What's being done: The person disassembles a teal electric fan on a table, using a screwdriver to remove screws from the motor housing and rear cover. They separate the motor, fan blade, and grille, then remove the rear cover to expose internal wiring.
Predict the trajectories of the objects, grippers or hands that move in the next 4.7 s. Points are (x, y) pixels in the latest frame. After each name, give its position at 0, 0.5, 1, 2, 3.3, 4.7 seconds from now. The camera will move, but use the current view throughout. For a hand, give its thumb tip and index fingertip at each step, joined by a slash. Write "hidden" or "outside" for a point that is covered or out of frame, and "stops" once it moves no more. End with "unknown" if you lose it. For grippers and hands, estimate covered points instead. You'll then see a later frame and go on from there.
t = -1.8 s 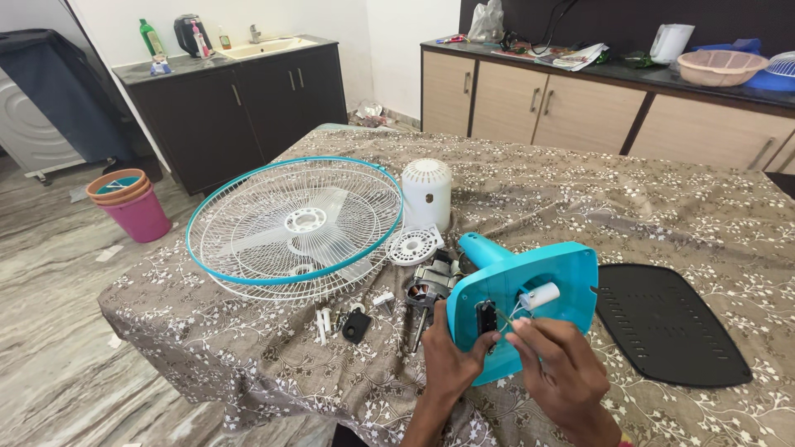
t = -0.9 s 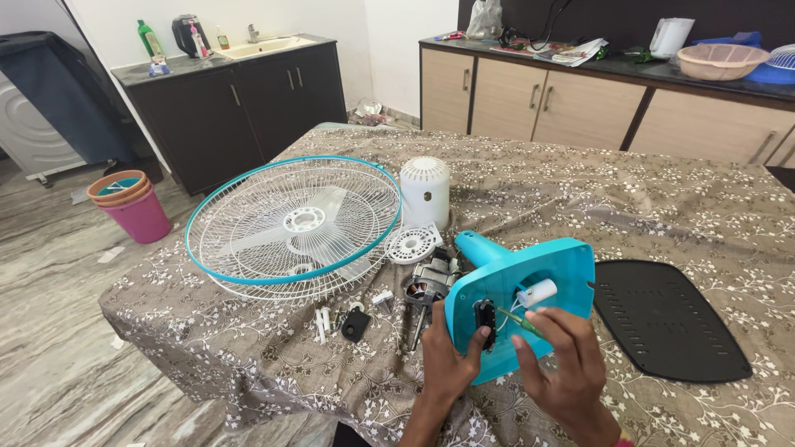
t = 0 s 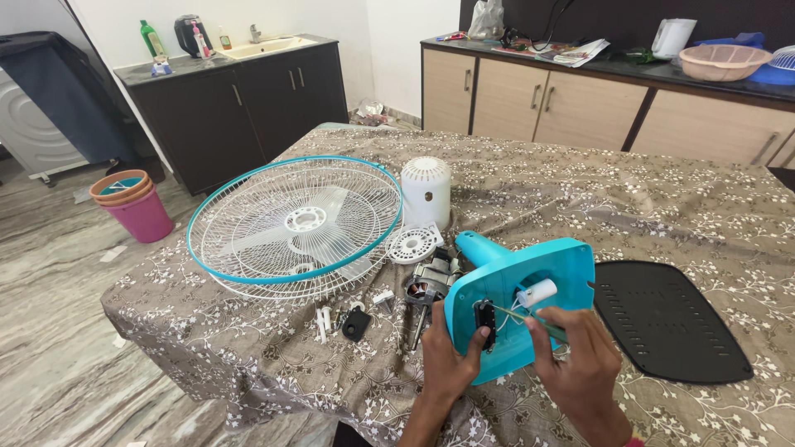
green-handled screwdriver: (535, 323) (531, 324) (534, 322) (525, 328) (520, 331) (523, 323)
right hand: (527, 321)/(545, 315) (521, 332)/(540, 318) (531, 325)/(549, 315) (521, 337)/(533, 321) (510, 343)/(528, 335) (531, 335)/(538, 330)

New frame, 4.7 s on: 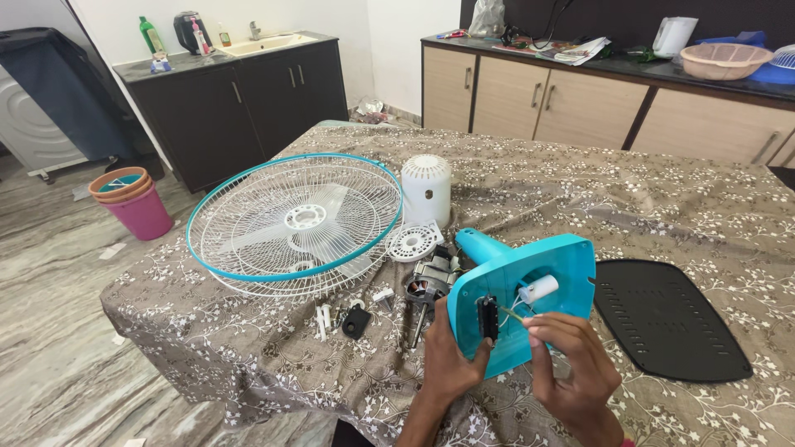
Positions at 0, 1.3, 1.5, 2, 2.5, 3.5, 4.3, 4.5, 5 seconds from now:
green-handled screwdriver: (523, 322) (515, 325) (532, 339) (522, 313) (530, 328) (516, 336) (512, 336) (513, 335) (525, 326)
left hand: (488, 339)/(462, 295) (492, 330)/(471, 302) (493, 331)/(471, 302) (494, 331)/(469, 302) (497, 330)/(471, 304) (448, 338)/(452, 336) (333, 335)/(330, 333) (337, 326)/(332, 321) (398, 333)/(395, 326)
right hand: (531, 333)/(538, 328) (530, 345)/(530, 340) (549, 341)/(547, 333) (488, 304)/(501, 298) (498, 311)/(505, 302) (487, 331)/(483, 339) (485, 332)/(486, 338) (485, 333)/(486, 338) (532, 328)/(526, 337)

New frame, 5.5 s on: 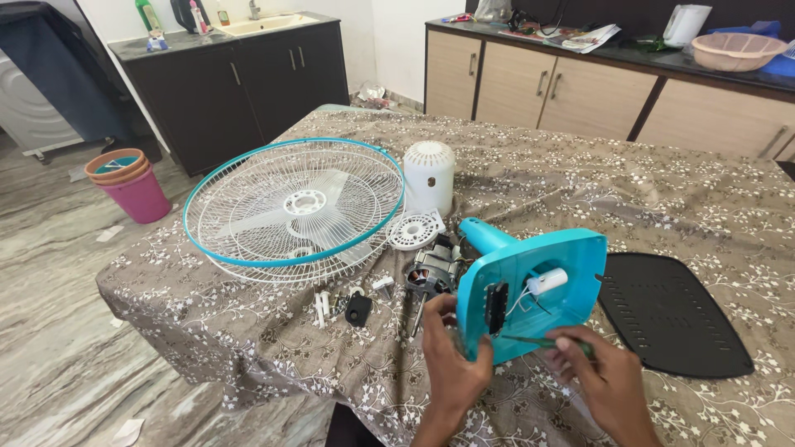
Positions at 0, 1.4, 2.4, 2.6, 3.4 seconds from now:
green-handled screwdriver: (547, 343) (543, 375) (535, 364) (537, 371) (541, 368)
left hand: (483, 334)/(456, 301) (503, 331)/(484, 305) (505, 340)/(487, 307) (505, 337)/(484, 312) (503, 331)/(486, 313)
right hand: (559, 342)/(552, 340) (539, 374)/(543, 366) (547, 384)/(536, 378) (535, 383)/(537, 369) (531, 371)/(547, 359)

